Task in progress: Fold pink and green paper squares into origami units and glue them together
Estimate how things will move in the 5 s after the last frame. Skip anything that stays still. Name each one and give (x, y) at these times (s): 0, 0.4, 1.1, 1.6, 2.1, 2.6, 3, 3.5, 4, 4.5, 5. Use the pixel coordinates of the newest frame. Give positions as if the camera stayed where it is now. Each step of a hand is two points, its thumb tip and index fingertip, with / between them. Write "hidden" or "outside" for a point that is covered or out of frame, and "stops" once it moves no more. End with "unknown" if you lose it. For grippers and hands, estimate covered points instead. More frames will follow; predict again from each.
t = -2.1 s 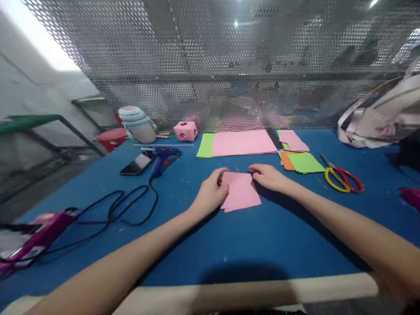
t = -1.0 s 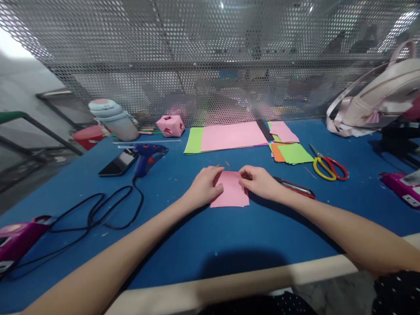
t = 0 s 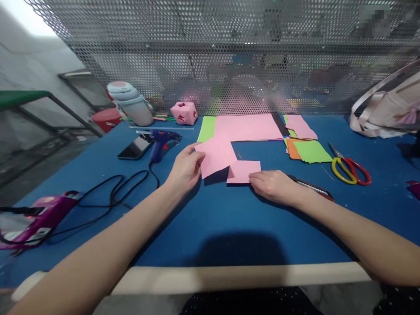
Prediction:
pink paper square (origami sheet): (216, 156) (222, 161) (250, 173) (254, 168) (241, 165) (242, 166) (243, 169) (252, 184) (265, 188) (267, 189) (266, 192)
pink paper square: (275, 151) (307, 106) (322, 142) (322, 142) hidden hidden hidden hidden hidden hidden hidden
pink paper square: hidden hidden hidden (270, 155) (302, 152) (306, 151) stops
red and black utility knife: (310, 186) (310, 186) (310, 186) (310, 186) (310, 186) (292, 159) (255, 128) (261, 133) stops
left hand: (207, 155)/(205, 144) (212, 158)/(211, 151) (240, 157)/(235, 162) (245, 152)/(234, 159) (231, 155)/(227, 159) (232, 154)/(228, 159) (232, 156)/(230, 162) (248, 168)/(246, 169) (249, 182)/(254, 168) (246, 181)/(246, 178) (246, 181)/(247, 181)

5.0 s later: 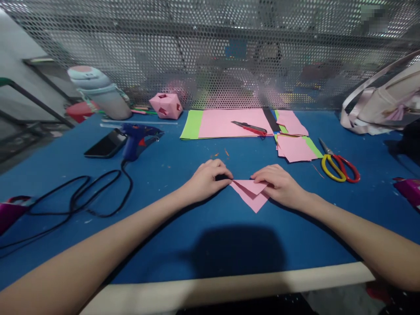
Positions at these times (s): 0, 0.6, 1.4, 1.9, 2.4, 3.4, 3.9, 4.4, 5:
right hand: (261, 184)/(254, 185) (259, 192)/(247, 193) (258, 197)/(251, 199) (257, 198)/(252, 199) (258, 197)/(250, 198) (261, 204)/(253, 202) (262, 205)/(253, 202) (263, 204)/(255, 203) (264, 205)/(256, 205)

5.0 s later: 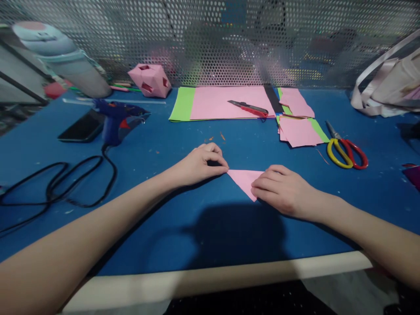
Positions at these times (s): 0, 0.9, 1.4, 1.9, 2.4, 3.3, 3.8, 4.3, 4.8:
pink paper square (origami sheet): (247, 182) (255, 179) (247, 175) (247, 177) (254, 182) (255, 182) (254, 171) (263, 170) (256, 175)
left hand: (229, 170)/(228, 171) (256, 210)/(259, 190) (261, 210)/(261, 187) (263, 208)/(267, 185) (249, 201)/(242, 185) (249, 206)/(246, 177) (237, 169)/(240, 169) (244, 180)/(243, 180) (238, 168)/(240, 162)
right hand: (263, 193)/(254, 193) (265, 204)/(261, 199) (262, 189)/(250, 170) (261, 190)/(250, 168) (281, 187)/(276, 165) (269, 197)/(272, 167) (279, 160)/(283, 134) (271, 180)/(261, 158) (273, 174)/(271, 178)

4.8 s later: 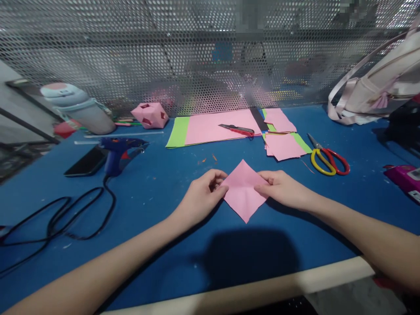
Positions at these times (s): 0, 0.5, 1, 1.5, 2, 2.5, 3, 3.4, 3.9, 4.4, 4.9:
pink paper square (origami sheet): (245, 191) (245, 193) (242, 199) (240, 202) (239, 204) (240, 203) (240, 203) (241, 204) (244, 205) stops
left hand: (227, 186)/(229, 180) (223, 189)/(229, 187) (221, 189)/(226, 190) (220, 189)/(225, 193) (220, 190)/(224, 195) (219, 190)/(224, 195) (219, 190)/(224, 195) (219, 190)/(224, 195) (240, 217)/(244, 220) (239, 218)/(248, 220) (235, 225)/(241, 226)
right hand: (260, 189)/(258, 193) (257, 189)/(260, 192) (257, 192)/(241, 183) (256, 201)/(242, 201) (257, 203)/(242, 203) (256, 205)/(242, 204) (255, 203)/(243, 203) (255, 205)/(245, 203) (254, 206)/(244, 204) (254, 206)/(244, 204) (266, 202)/(252, 198)

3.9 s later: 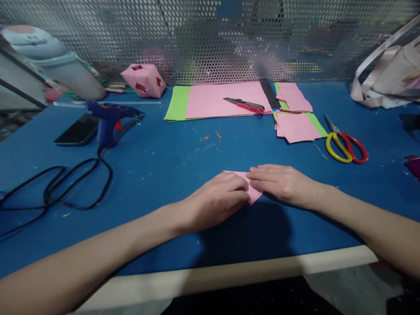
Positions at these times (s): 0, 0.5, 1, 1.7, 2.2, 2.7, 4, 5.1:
pink paper square (origami sheet): (250, 187) (249, 187) (250, 185) (255, 188) (251, 181) (256, 184) (253, 186) (249, 175)
left hand: (246, 199)/(249, 202) (245, 200)/(253, 202) (240, 206)/(245, 208) (255, 192)/(260, 190) (253, 194)/(251, 182) (253, 193)/(232, 183) (245, 203)/(241, 169) (242, 185)/(242, 177)
right hand: (261, 189)/(249, 185) (261, 189)/(249, 186) (273, 186)/(258, 181) (260, 179)/(247, 168) (265, 184)/(255, 174) (285, 187)/(278, 177) (262, 199)/(264, 165) (262, 174)/(261, 170)

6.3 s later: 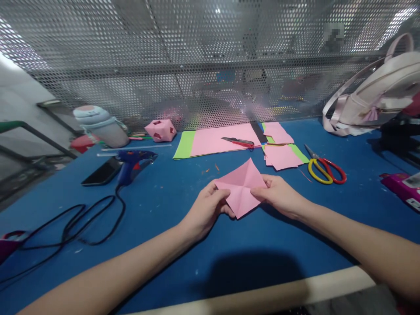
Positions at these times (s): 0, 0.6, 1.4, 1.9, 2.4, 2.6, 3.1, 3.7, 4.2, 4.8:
pink paper square (origami sheet): (241, 188) (247, 198) (247, 209) (248, 210) (249, 207) (249, 207) (249, 182) (241, 192) (239, 195) (240, 200)
left hand: (233, 190)/(235, 185) (229, 195)/(232, 196) (233, 201)/(244, 198) (234, 205)/(243, 202) (228, 205)/(236, 199) (223, 198)/(231, 188) (224, 182)/(217, 165) (238, 203)/(244, 181) (239, 195)/(243, 182) (238, 200)/(243, 190)
right hand: (252, 193)/(243, 185) (260, 194)/(262, 197) (254, 204)/(246, 199) (254, 205)/(256, 201) (266, 204)/(273, 203) (265, 205)/(267, 195) (260, 183)/(255, 189) (253, 187)/(249, 187) (250, 189)/(247, 190) (247, 192)/(242, 188)

